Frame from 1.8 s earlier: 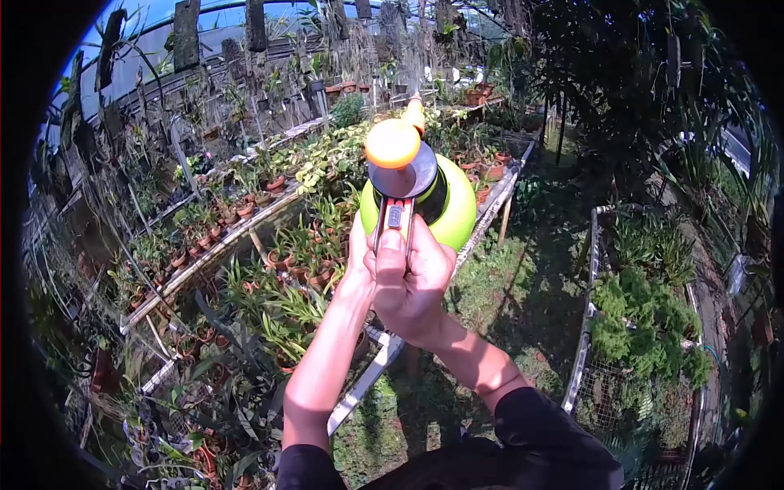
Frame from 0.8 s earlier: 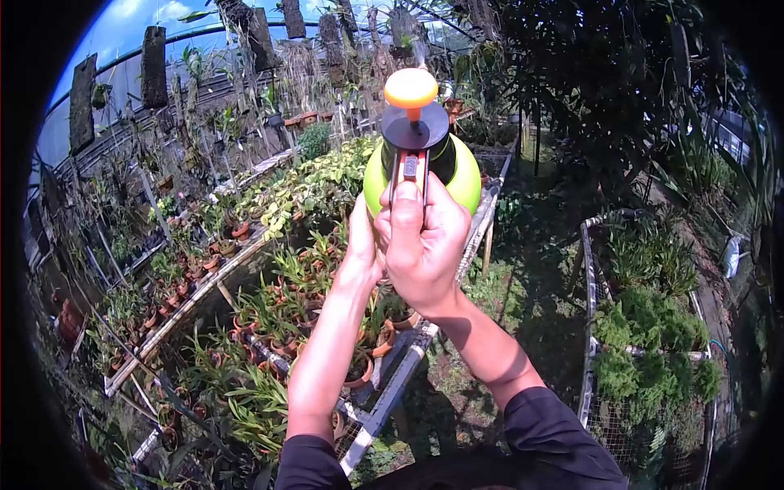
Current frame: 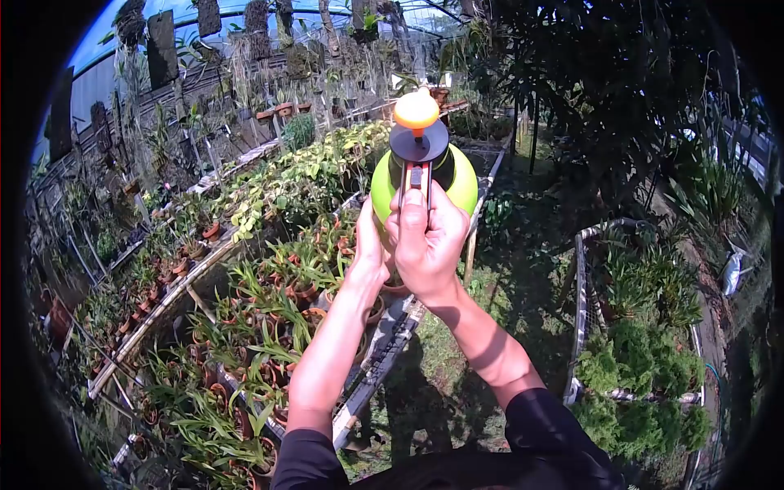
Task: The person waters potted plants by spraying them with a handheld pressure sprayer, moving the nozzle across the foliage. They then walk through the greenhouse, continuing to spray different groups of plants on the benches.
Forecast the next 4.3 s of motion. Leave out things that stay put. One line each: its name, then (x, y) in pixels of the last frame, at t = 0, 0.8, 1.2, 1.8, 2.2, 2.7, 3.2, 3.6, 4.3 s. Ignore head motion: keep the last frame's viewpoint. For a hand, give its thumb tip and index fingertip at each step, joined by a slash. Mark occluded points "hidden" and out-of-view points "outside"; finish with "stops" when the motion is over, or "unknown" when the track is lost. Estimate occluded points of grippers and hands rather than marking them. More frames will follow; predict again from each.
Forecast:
green pressure sprayer with orange pump knob: (423, 169) (421, 112) (444, 114) (503, 126) (516, 122) (488, 145) (480, 154) (491, 153) (522, 150)
left hand: (372, 189)/(401, 189) (387, 132)/(401, 137) (428, 123)/(438, 134) (481, 135)/(491, 140) (490, 132)/(502, 135) (469, 158)/(481, 159) (463, 169)/(468, 173) (475, 169)/(473, 173) (508, 162)/(505, 166)
right hand: (410, 192)/(396, 206) (418, 126)/(413, 131) (438, 123)/(434, 128) (500, 127)/(498, 129) (520, 124)/(515, 126) (498, 138)/(494, 142) (496, 147)/(493, 151) (511, 145)/(507, 148) (537, 145)/(533, 146)

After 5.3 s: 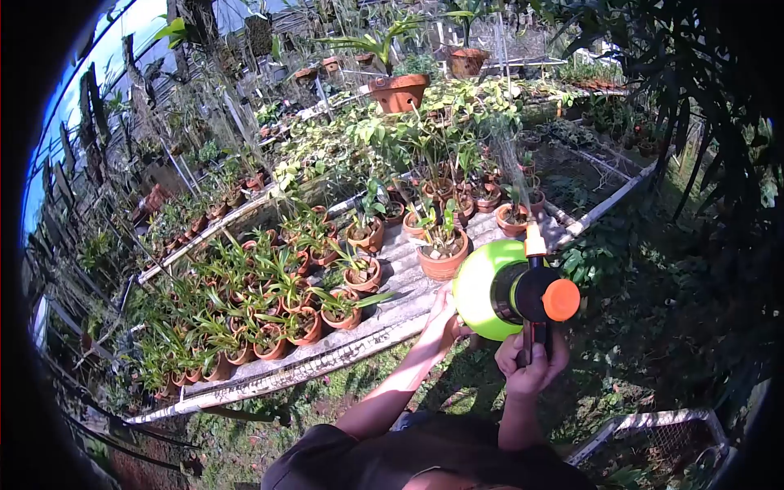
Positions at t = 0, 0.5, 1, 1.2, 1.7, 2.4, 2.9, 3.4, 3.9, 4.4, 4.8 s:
green pressure sprayer with orange pump knob: (508, 289) (427, 268) (318, 223) (296, 226) (252, 270) (253, 274) (257, 275) (231, 281) (193, 305) (175, 328) (186, 358)
left hand: (454, 296)/(459, 282) (360, 281)/(370, 261) (261, 255)/(278, 234) (248, 252)/(269, 234) (239, 282)/(261, 272) (238, 258)/(263, 244) (253, 282)/(280, 280) (225, 275)/(245, 264) (184, 313)/(198, 299) (160, 332)/(172, 317) (179, 364)/(194, 354)
right hand: (539, 342)/(521, 334) (477, 338)/(451, 322) (354, 275)/(340, 287) (326, 268)/(311, 282) (228, 313)/(235, 312) (225, 333)/(224, 318) (215, 302)/(224, 306) (192, 331)/(203, 325) (175, 346)/(181, 344) (169, 371)/(174, 371) (172, 389)/(181, 394)

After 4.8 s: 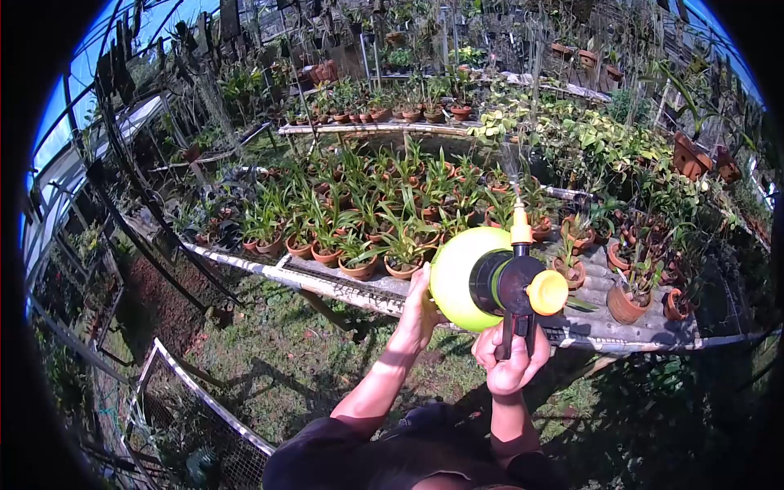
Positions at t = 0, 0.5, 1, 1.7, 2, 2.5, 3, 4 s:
green pressure sprayer with orange pump knob: (489, 281) (338, 244) (287, 206) (289, 167) (274, 166) (233, 165) (205, 181) (206, 219)
left hand: (424, 269)/(437, 263) (295, 240)/(316, 231) (255, 203)/(271, 202) (260, 180)/(279, 178) (248, 180)/(265, 178) (217, 177)/(232, 174) (192, 192)/(205, 188) (198, 234)/(215, 230)
right hand: (521, 335)/(498, 338) (337, 290)/(334, 292) (278, 235)/(277, 236) (291, 173)/(287, 181) (280, 167)/(275, 174) (230, 164)/(231, 174) (200, 180)/(201, 188) (195, 213)/(196, 220)

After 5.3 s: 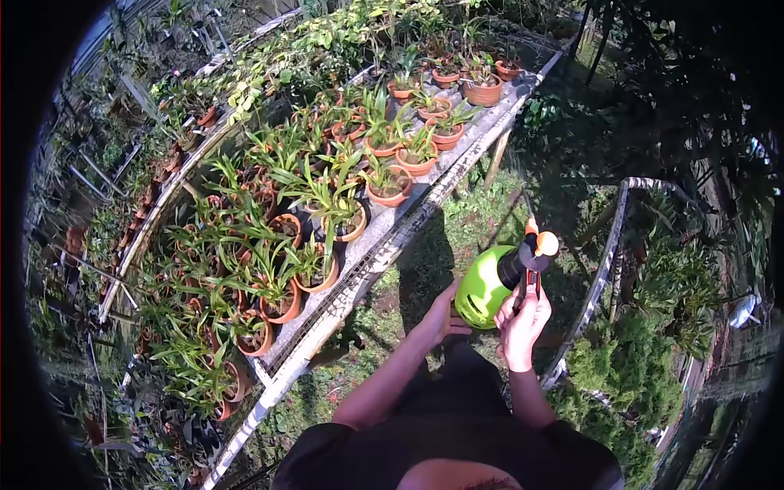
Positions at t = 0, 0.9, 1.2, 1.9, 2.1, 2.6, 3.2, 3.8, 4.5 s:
green pressure sprayer with orange pump knob: (501, 278) (586, 182) (589, 161) (594, 114) (594, 106) (600, 91) (576, 64) (565, 50) (566, 41)
left hand: (457, 279)/(469, 295) (556, 187)/(560, 213) (563, 169)/(571, 189) (576, 120)/(585, 139) (575, 115)/(585, 132) (585, 98)/(594, 112) (562, 69)/(569, 82) (555, 56)/(558, 64) (557, 49)/(565, 58)
right hand: (532, 284)/(518, 293) (607, 173)/(602, 177) (606, 146)/(601, 152) (608, 103)/(606, 107) (609, 94)/(607, 97) (610, 80)/(610, 83) (586, 56)/(585, 59) (573, 40)/(572, 43) (571, 31)/(571, 34)

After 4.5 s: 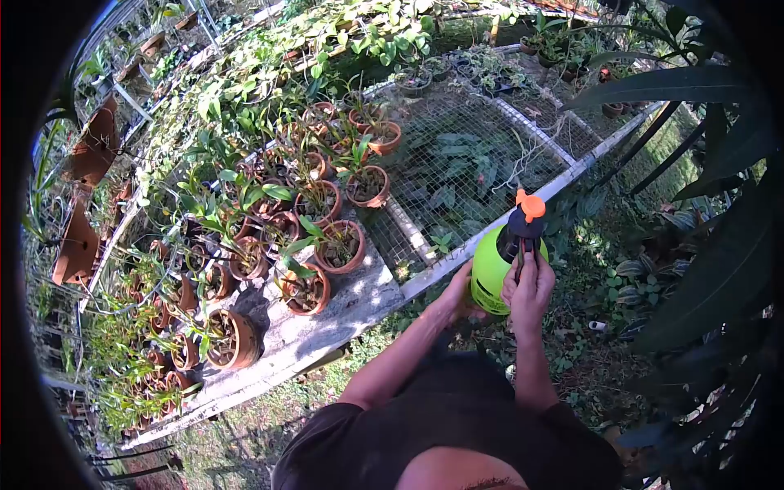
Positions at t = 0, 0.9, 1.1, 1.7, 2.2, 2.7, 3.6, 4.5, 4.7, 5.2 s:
green pressure sprayer with orange pump knob: (508, 257) (503, 262) (480, 277) (469, 334) (464, 368) (449, 386) (469, 383) (450, 392) (455, 392) (459, 399)
left hand: (472, 261)/(494, 284) (467, 269)/(492, 289) (445, 284)/(471, 296) (432, 334)/(458, 347) (427, 366)/(444, 359) (411, 382)/(437, 376) (436, 382)/(456, 381) (416, 389)/(437, 383) (419, 389)/(440, 385) (430, 395)/(457, 394)
right hand: (528, 253)/(515, 266) (525, 259)/(517, 272) (498, 272)/(491, 288) (482, 340)/(476, 355) (490, 387)/(480, 399) (464, 414)/(452, 412) (491, 398)/(483, 409) (467, 419)/(461, 425) (472, 421)/(466, 430) (473, 427)/(468, 432)

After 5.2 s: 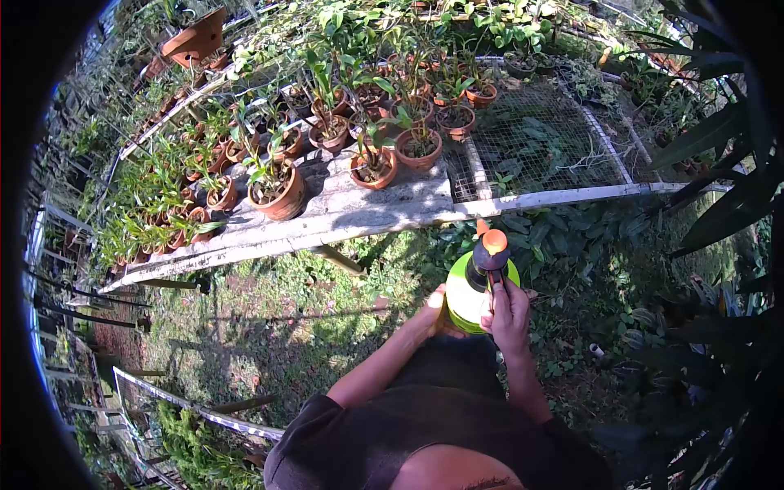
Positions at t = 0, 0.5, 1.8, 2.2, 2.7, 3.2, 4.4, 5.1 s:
green pressure sprayer with orange pump knob: (481, 281) (517, 271) (517, 298) (528, 286) (533, 278) (520, 279) (459, 301) (375, 262)
left hand: (450, 282)/(472, 299) (463, 260)/(491, 279) (474, 300)/(498, 306) (478, 289)/(499, 298) (485, 279)/(502, 285) (475, 282)/(494, 277) (422, 294)/(460, 304) (345, 281)/(371, 281)
right hand: (497, 285)/(487, 294) (548, 287)/(536, 295) (552, 301)/(545, 317) (574, 291)/(564, 307) (578, 283)/(567, 300) (560, 286)/(550, 298) (475, 319)/(462, 334) (359, 276)/(357, 301)

